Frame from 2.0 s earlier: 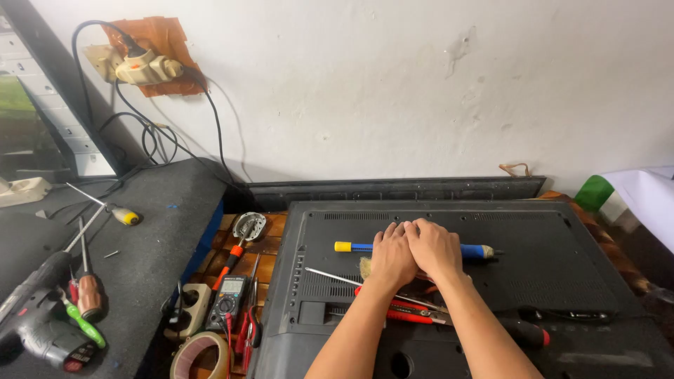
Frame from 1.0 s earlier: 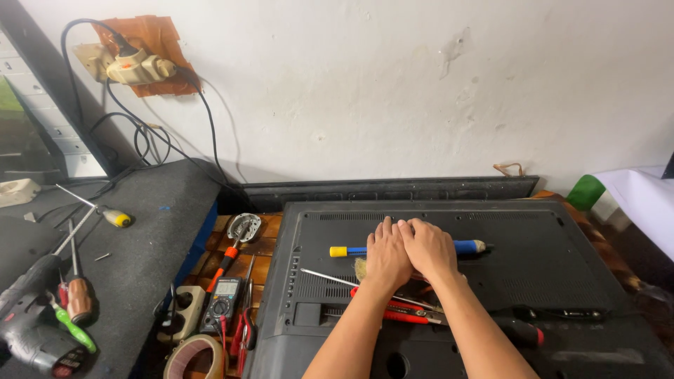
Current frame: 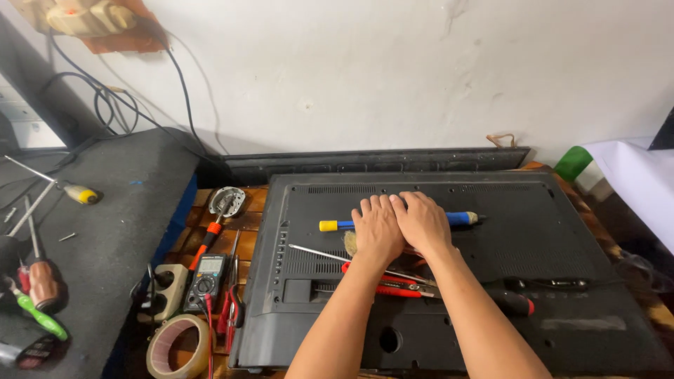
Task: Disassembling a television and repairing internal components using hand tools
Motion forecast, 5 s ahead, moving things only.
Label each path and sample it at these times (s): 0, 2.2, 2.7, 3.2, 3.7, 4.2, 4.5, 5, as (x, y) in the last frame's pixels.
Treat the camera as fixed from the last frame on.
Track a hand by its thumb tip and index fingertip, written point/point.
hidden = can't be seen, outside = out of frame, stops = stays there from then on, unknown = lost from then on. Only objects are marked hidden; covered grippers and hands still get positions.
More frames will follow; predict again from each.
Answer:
left hand: (393, 212)/(390, 211) (412, 218)/(391, 214) (416, 216)/(394, 215) (417, 216)/(394, 213) (402, 201)/(391, 197) (366, 348)/(366, 338) (413, 370)/(404, 352) (390, 374)/(382, 358)
right hand: (393, 197)/(401, 197) (403, 207)/(396, 197) unknown

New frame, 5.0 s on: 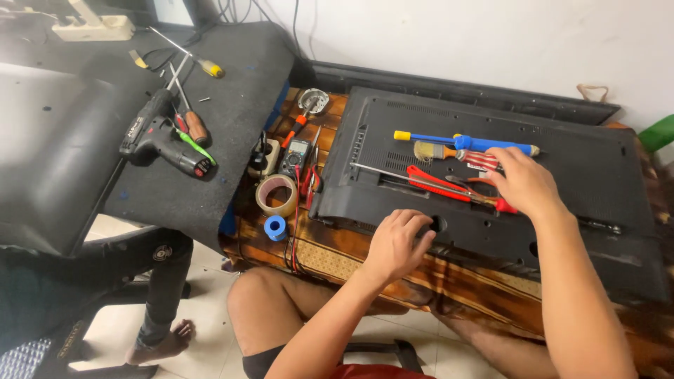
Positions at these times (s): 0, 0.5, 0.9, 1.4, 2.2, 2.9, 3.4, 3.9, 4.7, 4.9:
flag-pattern screwdriver: (482, 161) (361, 179) (368, 194) (310, 203) (306, 191) (304, 182) stops
blue desoldering pump: (471, 143) (471, 143) (471, 143) (471, 143) (471, 143) (471, 143) (471, 143) (450, 167) (453, 159) (459, 153)
red utility knife: (442, 184) (442, 184) (442, 184) (442, 184) (442, 184) (442, 184) (442, 184) (438, 178) (443, 162) (445, 158)
orange-handled paintbrush: (439, 152) (439, 152) (439, 152) (439, 152) (439, 152) (439, 152) (439, 152) (421, 171) (424, 154) (428, 148)
long red-and-black screwdriver: (505, 205) (505, 205) (505, 205) (505, 205) (505, 205) (505, 205) (505, 205) (534, 212) (541, 206) (485, 188)
left hand: (432, 233)/(428, 223) (375, 184)/(372, 183) (381, 196)/(372, 193) (320, 204)/(313, 220) (313, 162)/(304, 167) (370, 190)/(368, 188) (371, 185)/(371, 185) (372, 180)/(374, 184) (371, 184)/(372, 188) (378, 187)/(376, 187)
right hand: (489, 173)/(489, 154) (465, 193)/(465, 172) (452, 186)/(459, 180) (446, 195)/(458, 182) (452, 194)/(462, 182) (459, 190)/(474, 189) (475, 154)/(483, 126) (449, 203)/(461, 164) (467, 183)/(466, 167) (467, 181)/(467, 161)

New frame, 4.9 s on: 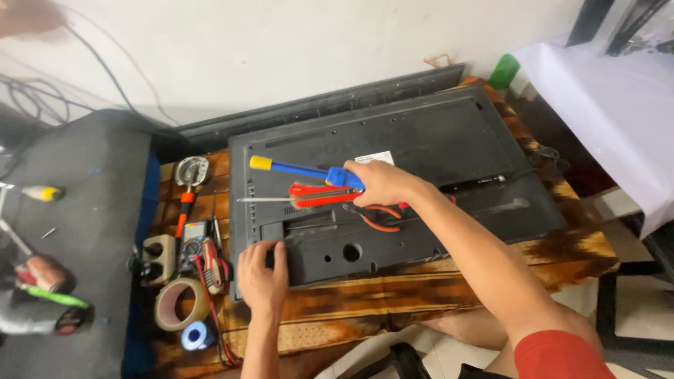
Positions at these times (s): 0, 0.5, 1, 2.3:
blue desoldering pump: (341, 178) (348, 175) (308, 238) (216, 291)
red utility knife: (324, 195) (318, 190) (260, 229) (185, 256)
orange-handled paintbrush: (311, 184) (306, 171) hidden hidden
long red-and-black screwdriver: (379, 199) (397, 199) (389, 173) (259, 298)
orange-handled cutting pliers: (377, 216) (377, 216) (377, 216) (248, 282)
left hand: (278, 246)/(278, 246) (318, 202)/(324, 197) (287, 214)/(295, 219) (220, 264)/(207, 258)
right hand: (359, 202)/(351, 182) (346, 217)/(349, 174) (329, 197)/(319, 167) (235, 263)/(233, 266)

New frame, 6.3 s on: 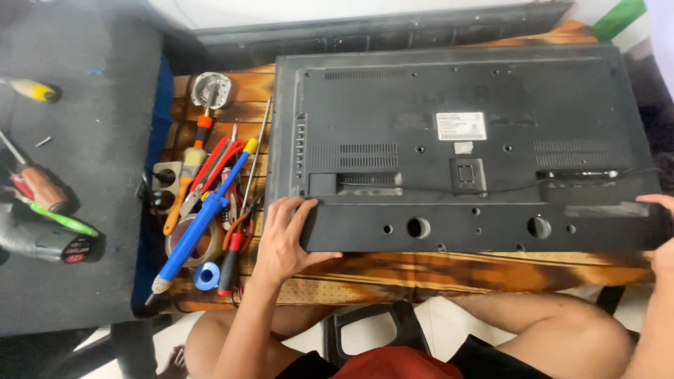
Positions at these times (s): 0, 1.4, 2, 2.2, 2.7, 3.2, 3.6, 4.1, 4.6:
left hand: (342, 256)/(314, 201) (339, 252)/(316, 199) (478, 144)/(454, 127) (460, 134)/(449, 135) (457, 127)/(447, 136) (628, 261)/(621, 190) (610, 248)/(611, 199) (621, 254)/(618, 203) (630, 254)/(623, 205)
right hand: (662, 226)/(639, 200) outside/(645, 195) outside/(643, 189) outside/(645, 189) outside/(656, 187) outside/(658, 182) outside outside/(660, 177) (667, 93)/(658, 123)

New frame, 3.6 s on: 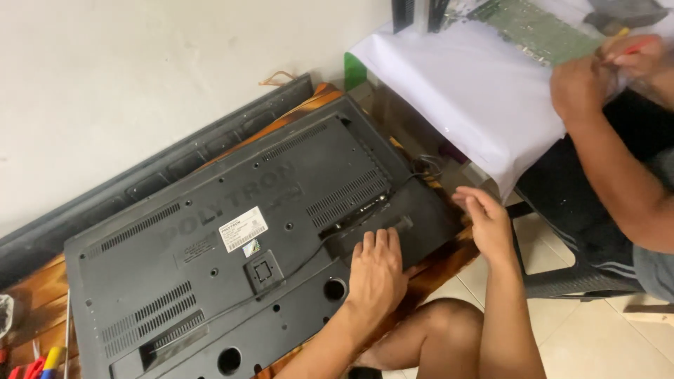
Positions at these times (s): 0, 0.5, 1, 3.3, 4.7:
black TV back cover: (253, 247) (253, 247) (253, 247) (270, 236) (263, 236)
left hand: (416, 270)/(390, 233) (420, 274)/(396, 232) (427, 270)/(399, 233) (91, 293)/(99, 323) (92, 289)/(97, 327)
right hand: (469, 198)/(458, 190) (428, 174)/(430, 184) (385, 130)/(410, 142) (399, 120)/(409, 132) (391, 127)/(403, 142)

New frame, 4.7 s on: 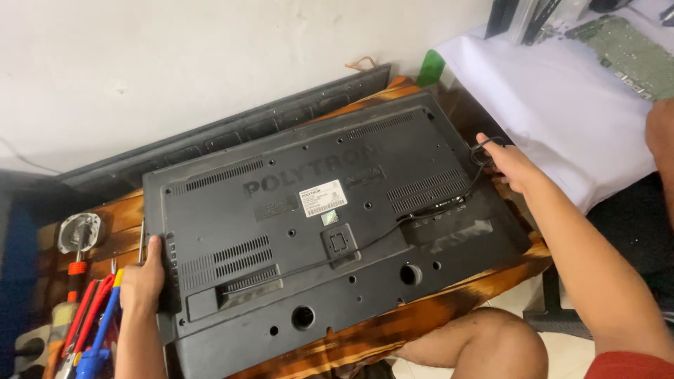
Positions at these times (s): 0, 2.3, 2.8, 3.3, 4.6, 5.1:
blue desoldering pump: (98, 347) (98, 347) (98, 347) (98, 347) (98, 347) (123, 325)
black TV back cover: (330, 218) (285, 239) (256, 115) (247, 47) (215, 185) (215, 185)
left hand: (156, 236)/(151, 273) outside/(28, 269) outside outside/(52, 158) outside (142, 363)/(103, 346)

